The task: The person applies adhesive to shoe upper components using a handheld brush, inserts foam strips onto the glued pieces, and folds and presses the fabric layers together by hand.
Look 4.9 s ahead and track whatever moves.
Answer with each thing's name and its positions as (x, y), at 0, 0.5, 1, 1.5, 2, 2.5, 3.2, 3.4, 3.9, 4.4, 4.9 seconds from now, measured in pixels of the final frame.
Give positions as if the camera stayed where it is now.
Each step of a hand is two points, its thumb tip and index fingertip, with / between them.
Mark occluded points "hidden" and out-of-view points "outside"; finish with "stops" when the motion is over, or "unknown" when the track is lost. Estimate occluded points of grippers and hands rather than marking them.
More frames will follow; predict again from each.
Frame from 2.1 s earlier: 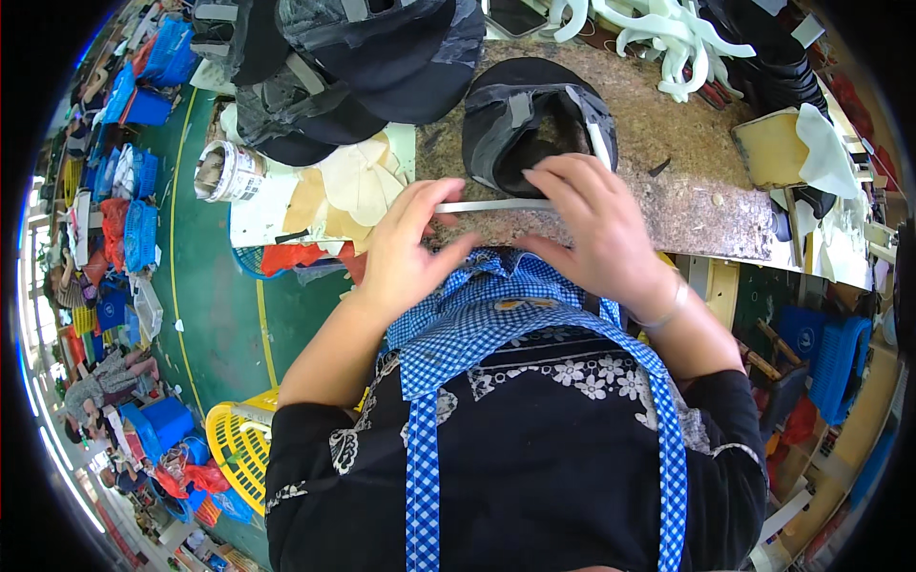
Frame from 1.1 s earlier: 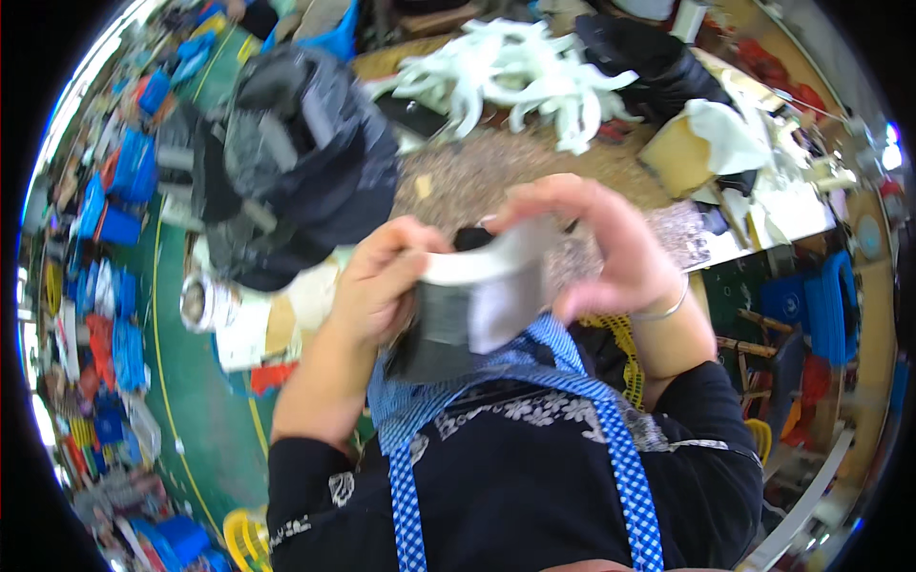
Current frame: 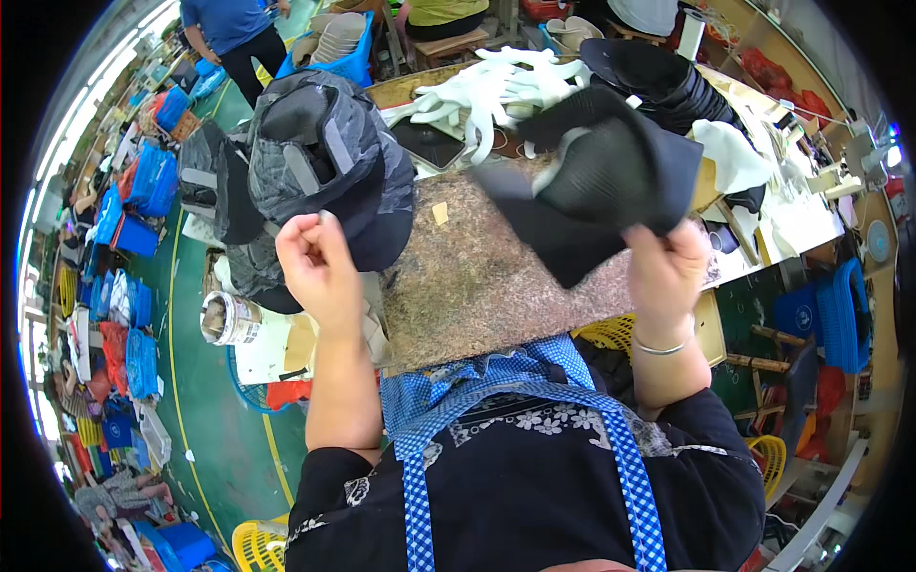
black shoe upper: (598, 179) (467, 229) (480, 264) (484, 277) (507, 271) (527, 272) (459, 258) (493, 305) (486, 309) (484, 297) (484, 301)
left hand: (344, 224)/(330, 222) (388, 204)/(391, 202) (462, 295)/(458, 268) (461, 239)/(458, 245) (481, 227)/(458, 246) (515, 337)/(480, 287) (412, 240)/(431, 224) (439, 220)/(470, 231) (455, 267)/(448, 267) (472, 324)/(443, 288) (481, 342)/(470, 318)
right hand: (619, 226)/(619, 199) (528, 266)/(511, 241) (517, 302)/(500, 262) (525, 315)/(490, 273) (536, 296)/(495, 257) (561, 297)/(524, 253) (500, 325)/(481, 267) (506, 354)/(469, 311) (513, 341)/(483, 280) (525, 331)/(490, 279) (523, 334)/(503, 295)

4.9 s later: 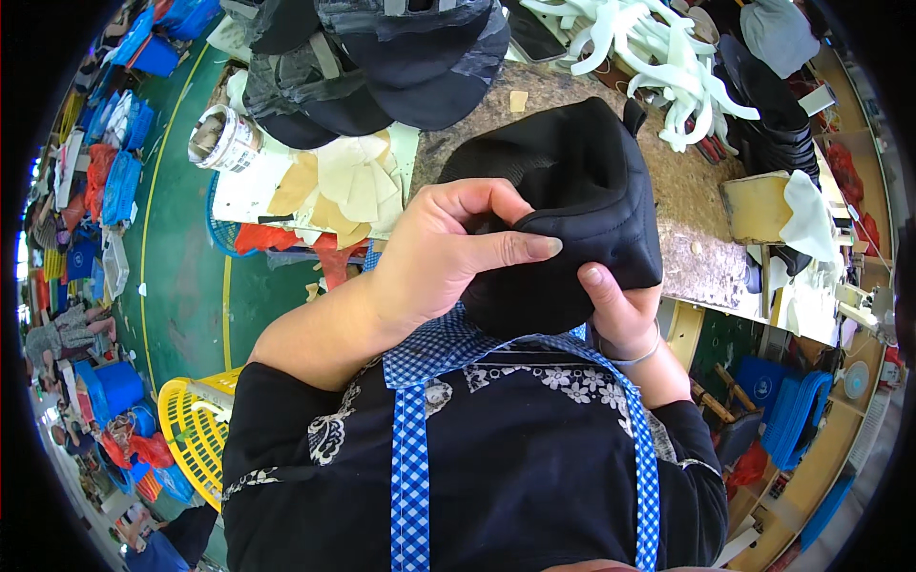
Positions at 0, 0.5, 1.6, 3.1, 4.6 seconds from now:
black shoe upper: (565, 212) (566, 230) (650, 217) (560, 191) (585, 161)
left hand: (548, 257)/(540, 223) (530, 306)/(559, 251) (590, 193)/(599, 175) (509, 248)/(550, 227) (530, 245)/(550, 230)
right hand: (583, 268)/(575, 215) (613, 385)/(617, 335) (762, 257)/(790, 224) (583, 216)/(619, 201) (544, 225)/(546, 197)

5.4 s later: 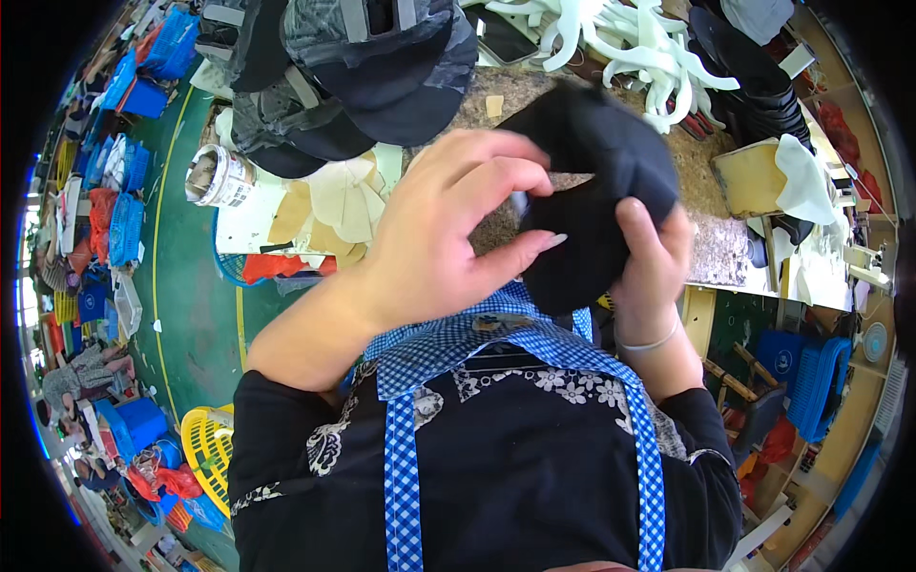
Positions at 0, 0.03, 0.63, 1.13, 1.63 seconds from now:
black shoe upper: (598, 183) (609, 182) (545, 194) (556, 185) (537, 196)
left hand: (534, 227)/(534, 197) (534, 240)/(537, 215) (506, 246)/(508, 215) (513, 203)/(516, 189) (479, 237)/(493, 210)
right hand: (622, 199)/(611, 172) (614, 202)/(614, 172) (525, 243)/(524, 225) (520, 226)/(536, 177) (542, 242)/(517, 214)

